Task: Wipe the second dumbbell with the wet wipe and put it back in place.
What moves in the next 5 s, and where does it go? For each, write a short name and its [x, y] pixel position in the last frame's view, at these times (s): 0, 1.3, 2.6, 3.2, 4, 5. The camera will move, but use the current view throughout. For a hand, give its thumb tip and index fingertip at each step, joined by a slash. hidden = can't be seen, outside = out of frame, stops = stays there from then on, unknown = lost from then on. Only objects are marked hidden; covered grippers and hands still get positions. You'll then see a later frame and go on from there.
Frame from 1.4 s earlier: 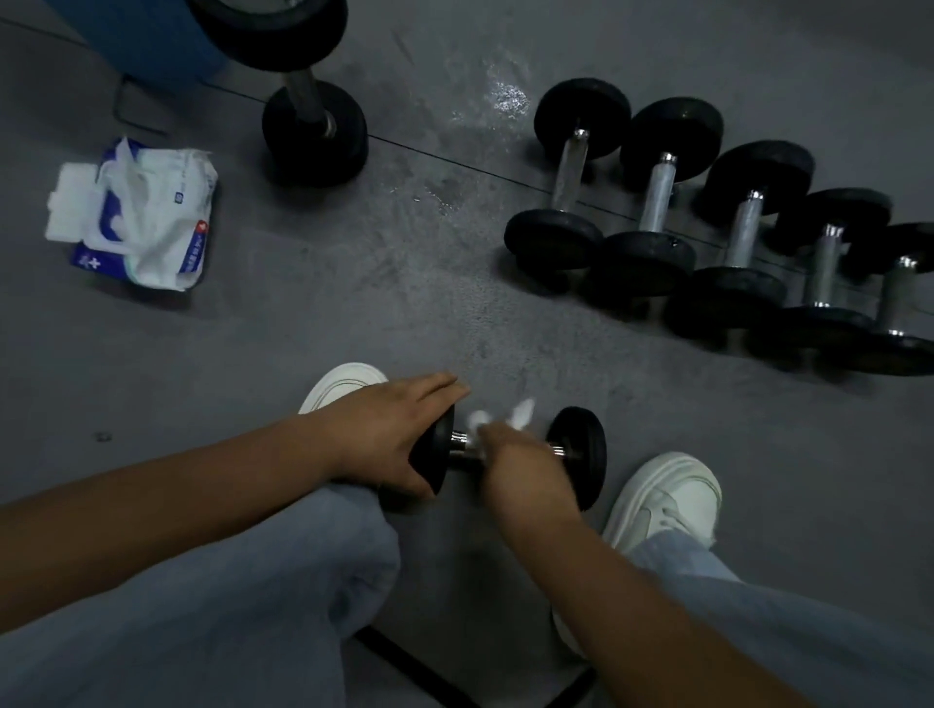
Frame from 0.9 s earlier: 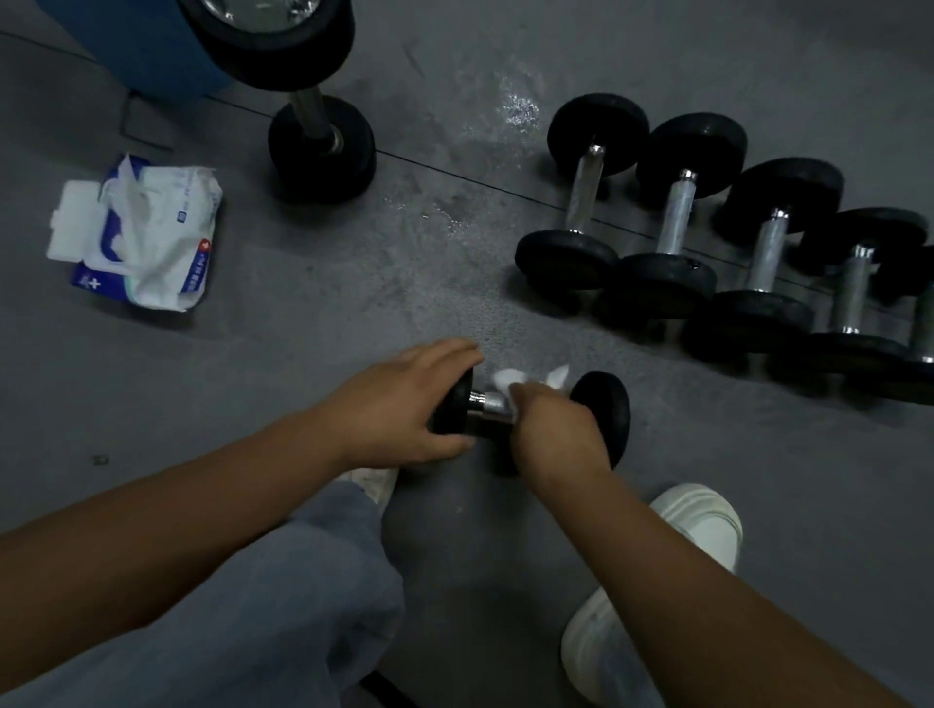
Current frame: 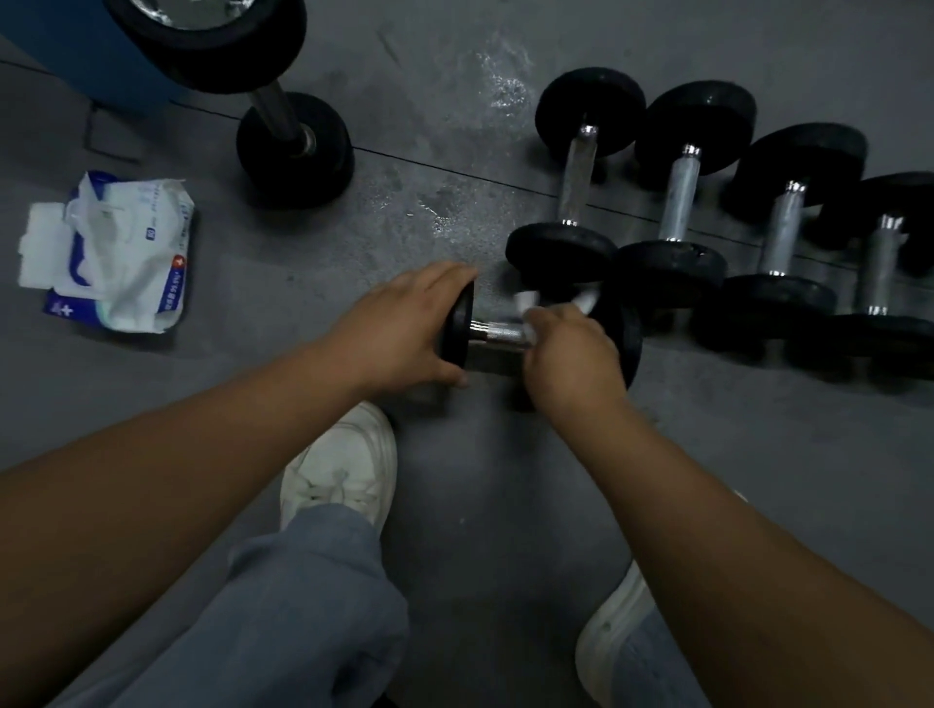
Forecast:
small black dumbbell with chrome handle: [537, 337] [536, 391] [524, 500] [533, 399] [542, 316] [524, 459]
crumpled white wet wipe: [547, 307] [536, 363] [545, 455] [536, 371] [553, 299] [490, 425]
left hand: [466, 382]/[474, 264] [471, 369]/[482, 312] [440, 554]/[474, 412] [460, 447]/[473, 313] [474, 358]/[478, 242] [441, 514]/[467, 374]
right hand: [527, 337]/[517, 323] [515, 399]/[514, 355] [522, 483]/[514, 474] [529, 418]/[513, 364] [553, 326]/[539, 290] [508, 468]/[498, 431]

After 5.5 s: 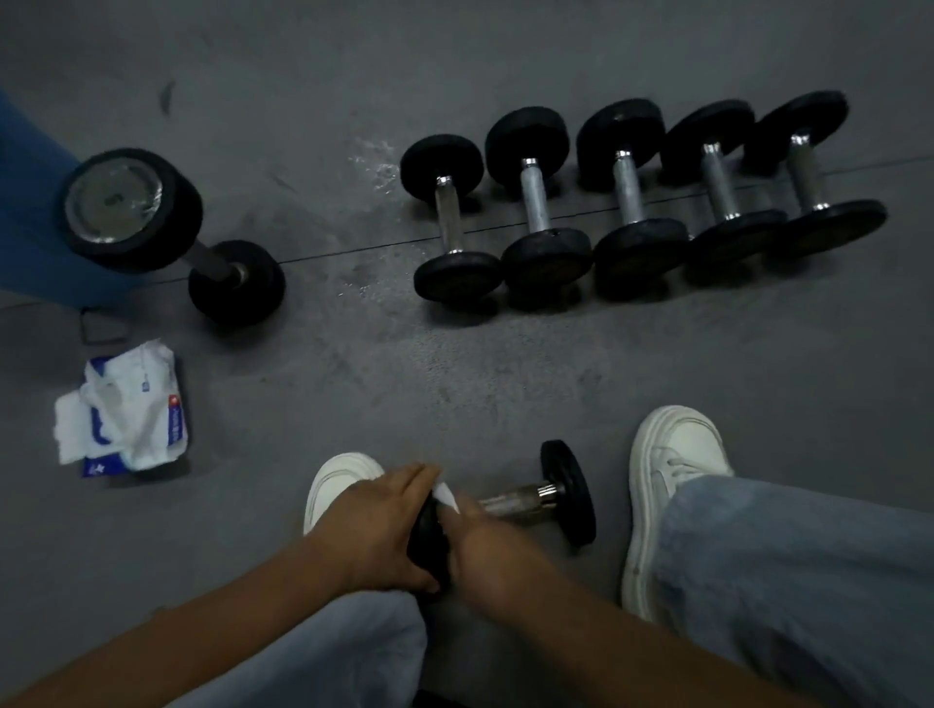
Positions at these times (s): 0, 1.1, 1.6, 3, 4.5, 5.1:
small black dumbbell with chrome handle: [504, 507] [473, 379] [462, 332] [464, 389] [458, 347] [463, 372]
crumpled white wet wipe: [445, 496] [438, 368] [438, 320] [463, 366] [449, 321] [459, 354]
left hand: [442, 584]/[438, 457] [432, 441]/[411, 326] [417, 392]/[394, 294] [417, 446]/[406, 364] [414, 398]/[395, 310] [418, 436]/[402, 339]
right hand: [446, 545]/[441, 491] [455, 414]/[437, 371] [440, 342]/[433, 313] [464, 418]/[450, 362] [463, 326]/[450, 322] [467, 403]/[442, 351]

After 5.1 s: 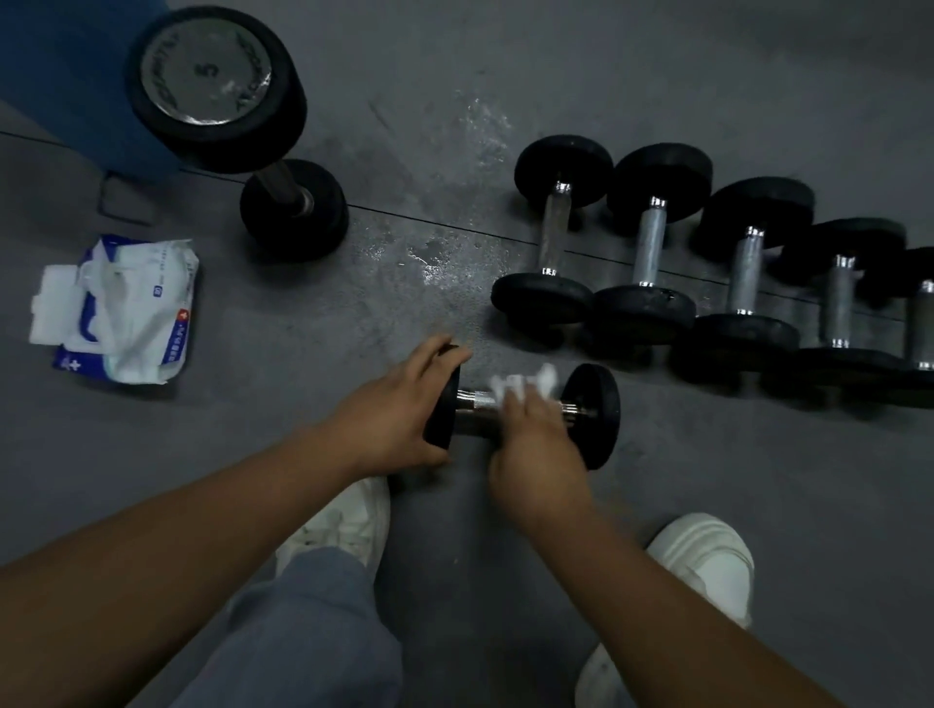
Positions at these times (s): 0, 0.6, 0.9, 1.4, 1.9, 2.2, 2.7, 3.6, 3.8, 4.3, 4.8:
small black dumbbell with chrome handle: [522, 407] [513, 493] [520, 433] [527, 364] [527, 384] [515, 427] [501, 478] [509, 421] [512, 405] [510, 415] [511, 417]
crumpled white wet wipe: [522, 385] [481, 480] [513, 415] [501, 342] [500, 361] [514, 409] [483, 462] [540, 407] [514, 388] [518, 386] [487, 395]
left hand: [450, 459]/[469, 347] [441, 551]/[458, 419] [467, 454]/[466, 368] [482, 387]/[463, 298] [468, 427]/[462, 331] [453, 487]/[477, 360] [430, 536]/[466, 411] [456, 477]/[467, 346] [457, 450]/[469, 331] [469, 476]/[465, 340] [460, 470]/[466, 341]
right hand: [513, 441]/[504, 373] [483, 524]/[476, 452] [515, 452]/[516, 392] [505, 392]/[503, 335] [504, 418]/[504, 360] [519, 459]/[524, 394] [485, 507]/[483, 446] [521, 453]/[547, 392] [504, 444]/[520, 379] [530, 409]/[507, 392] [488, 434]/[473, 399]

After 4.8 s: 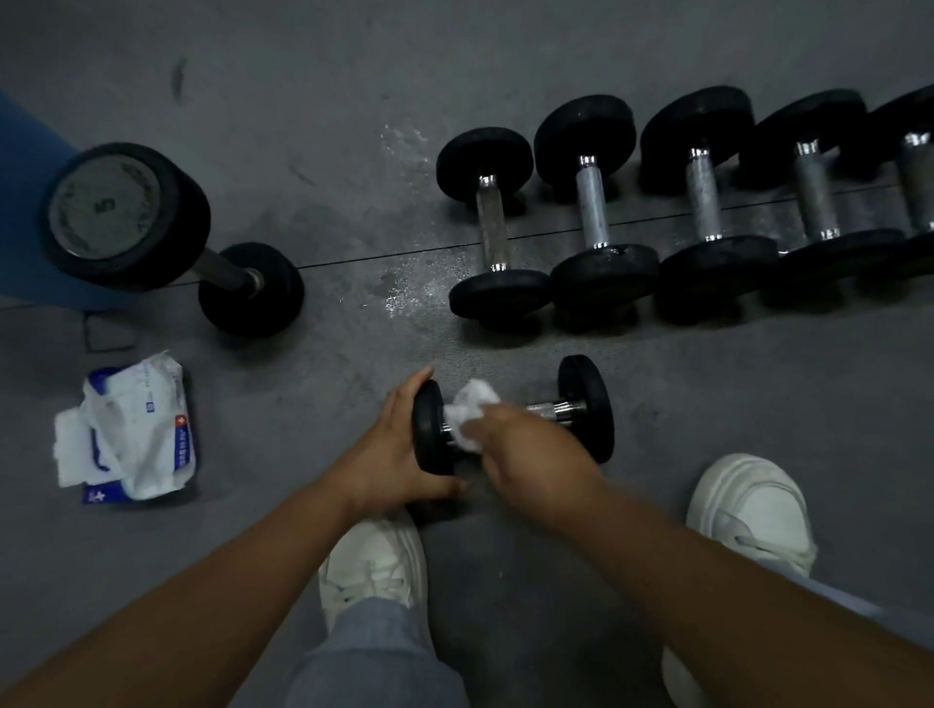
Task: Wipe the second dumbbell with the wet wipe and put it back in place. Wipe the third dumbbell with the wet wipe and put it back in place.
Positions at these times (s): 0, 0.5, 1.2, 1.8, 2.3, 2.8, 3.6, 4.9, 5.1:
small black dumbbell with chrome handle: [511, 419] [519, 421] [424, 432] [343, 295] [340, 213] [341, 227] stops
small black dumbbell with chrome handle: [492, 225] [492, 225] [492, 225] [492, 225] [492, 225] [486, 233] [547, 467] [528, 453] [531, 451]
crumpled white wet wipe: [470, 409] [510, 387] [535, 352] [505, 213] [487, 173] [477, 250] [533, 486] [471, 459] [469, 446]
left hand: [466, 490]/[433, 364] [470, 474]/[439, 375] [471, 511]/[468, 379] [396, 346]/[356, 197] [388, 211]/[337, 106] [530, 301]/[475, 292] [484, 556]/[460, 423] [459, 521]/[429, 400] [457, 509]/[440, 406]
right hand: [479, 448]/[460, 417] [516, 400]/[501, 402] [537, 451]/[518, 358] [512, 320]/[485, 226] [486, 216]/[476, 179] [467, 225]/[473, 228] [533, 447]/[523, 453] [476, 454]/[457, 419] [474, 502]/[458, 451]

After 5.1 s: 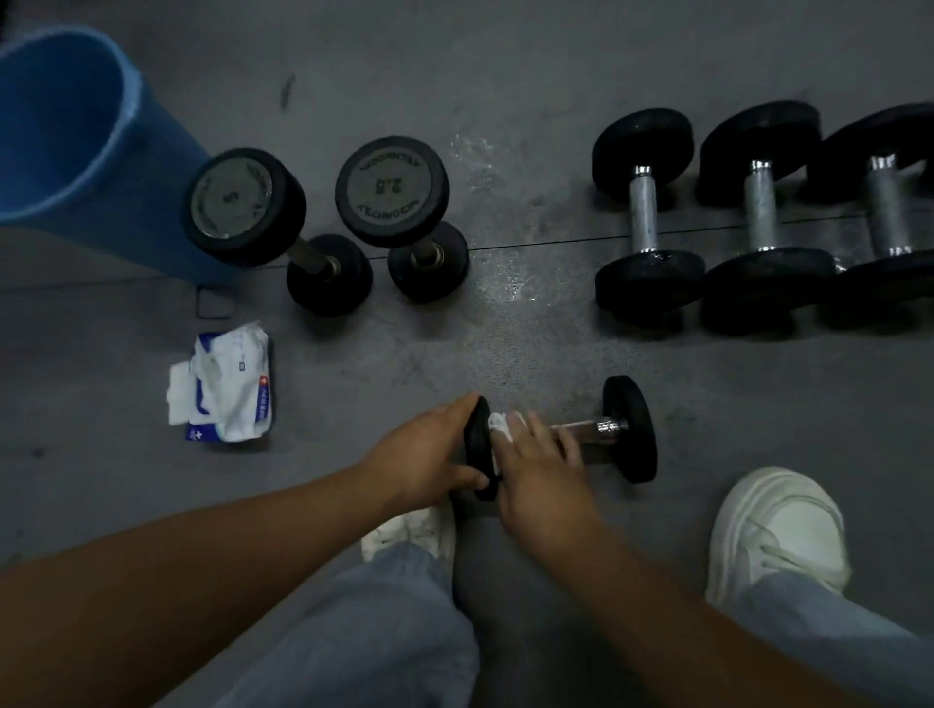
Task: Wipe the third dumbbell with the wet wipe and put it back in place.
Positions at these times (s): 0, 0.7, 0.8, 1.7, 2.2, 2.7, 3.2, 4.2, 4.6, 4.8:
small black dumbbell with chrome handle: [560, 436] [556, 410] [555, 409] [559, 417] [559, 417] [560, 422] [556, 421] [562, 440] stops
crumpled white wet wipe: [504, 426] [502, 420] [499, 424] [495, 401] [509, 440] [500, 423] [505, 449] [517, 420] [505, 453] [501, 441]
left hand: [487, 479]/[480, 387] [489, 472]/[469, 360] [488, 469]/[468, 358] [493, 474]/[466, 367] [492, 479]/[465, 368] [494, 478]/[466, 371] [495, 486]/[465, 377] [495, 494]/[481, 382] stops
right hand: [503, 476]/[494, 430] [509, 424]/[504, 412] [501, 424]/[499, 410] [500, 467]/[491, 389] [493, 435]/[494, 416] [503, 438]/[494, 415] [499, 441]/[504, 438] [509, 476]/[506, 444] [505, 459]/[500, 435] [502, 451]/[494, 440]

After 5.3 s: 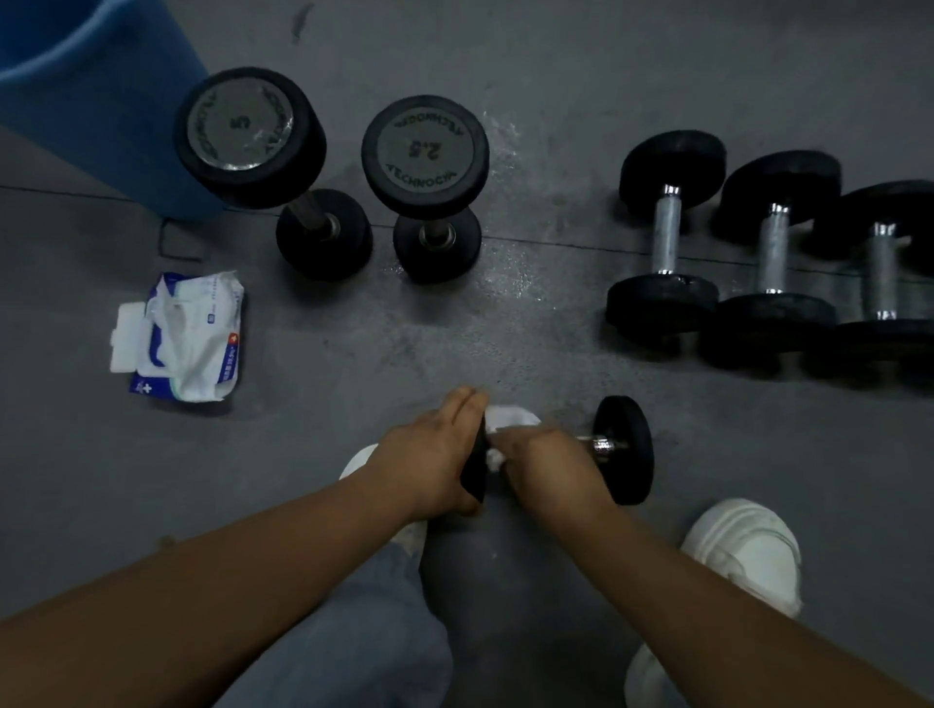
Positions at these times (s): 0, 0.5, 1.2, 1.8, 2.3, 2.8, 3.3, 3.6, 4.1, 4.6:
small black dumbbell with chrome handle: [558, 450] [557, 447] [557, 450] [557, 458] [558, 480] [563, 460] [562, 461] [563, 461] [564, 452] [564, 453]
crumpled white wet wipe: [508, 426] [496, 452] [496, 465] [489, 471] [492, 484] [499, 457] [491, 462] [496, 461] [490, 436] [488, 444]
left hand: [479, 495]/[484, 377] [477, 496]/[484, 379] [477, 497]/[487, 379] [452, 496]/[490, 387] [493, 534]/[485, 432] [495, 494]/[475, 400] [484, 499]/[479, 400] [480, 501]/[473, 398] [487, 487]/[470, 383] [484, 500]/[477, 390]
right hand: [511, 447]/[493, 439] [508, 453]/[493, 420] [505, 452]/[494, 434] [499, 468]/[493, 446] [508, 489]/[505, 481] [508, 421]/[497, 406] [490, 464]/[488, 427] [505, 460]/[496, 462] [502, 468]/[495, 423] [502, 462]/[498, 446]

